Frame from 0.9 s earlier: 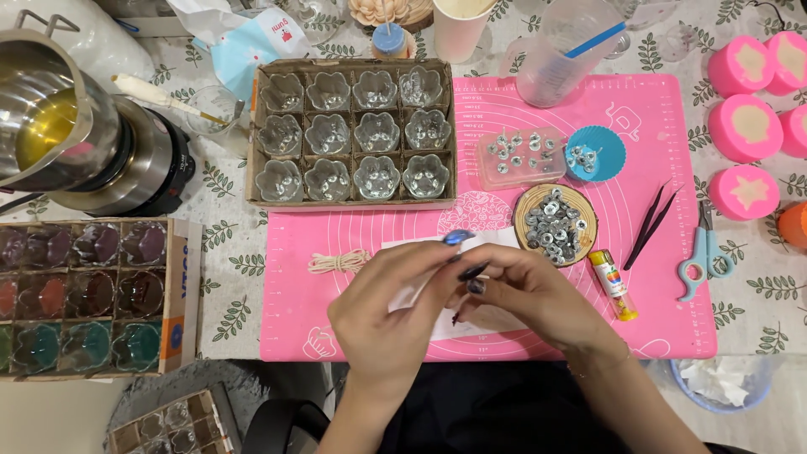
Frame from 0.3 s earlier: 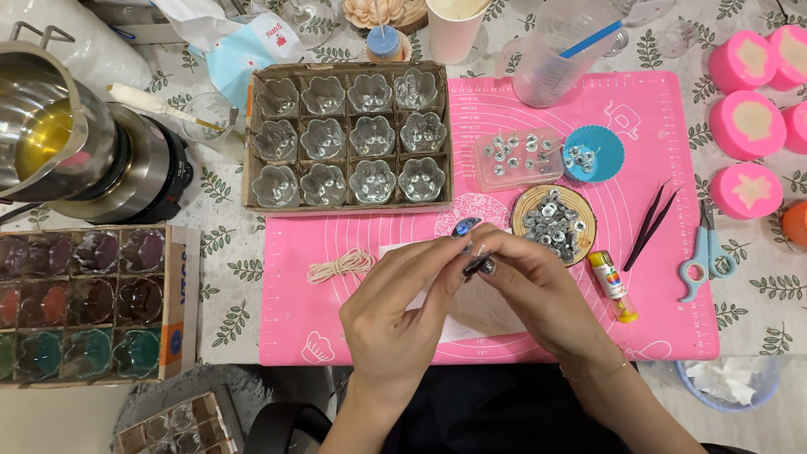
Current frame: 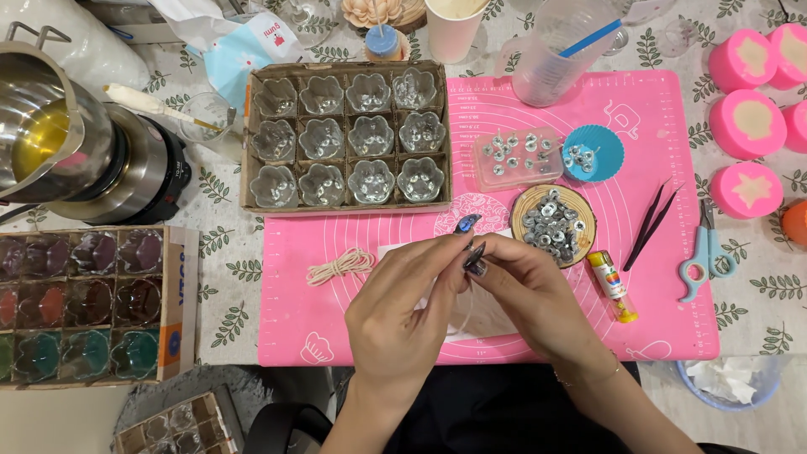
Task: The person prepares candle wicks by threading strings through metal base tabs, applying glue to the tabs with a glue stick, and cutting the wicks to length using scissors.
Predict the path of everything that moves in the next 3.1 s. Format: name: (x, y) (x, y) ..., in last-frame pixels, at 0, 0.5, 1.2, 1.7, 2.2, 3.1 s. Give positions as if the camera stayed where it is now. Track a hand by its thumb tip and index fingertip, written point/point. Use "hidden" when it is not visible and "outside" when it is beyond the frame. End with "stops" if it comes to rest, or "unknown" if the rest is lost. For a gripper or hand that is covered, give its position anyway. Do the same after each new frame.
small metal wick tab: (469, 247) (458, 243) (450, 242) (451, 243) (442, 251) (438, 238)
left hand: (458, 261)/(459, 229) (453, 256)/(446, 229) (435, 266)/(434, 233) (442, 285)/(439, 234) (435, 273)/(424, 239) (411, 256)/(426, 232)
right hand: (474, 268)/(459, 272) (475, 259)/(455, 246) (472, 260)/(459, 250) (469, 251)/(458, 237) (467, 251)/(448, 250) (461, 258)/(450, 236)

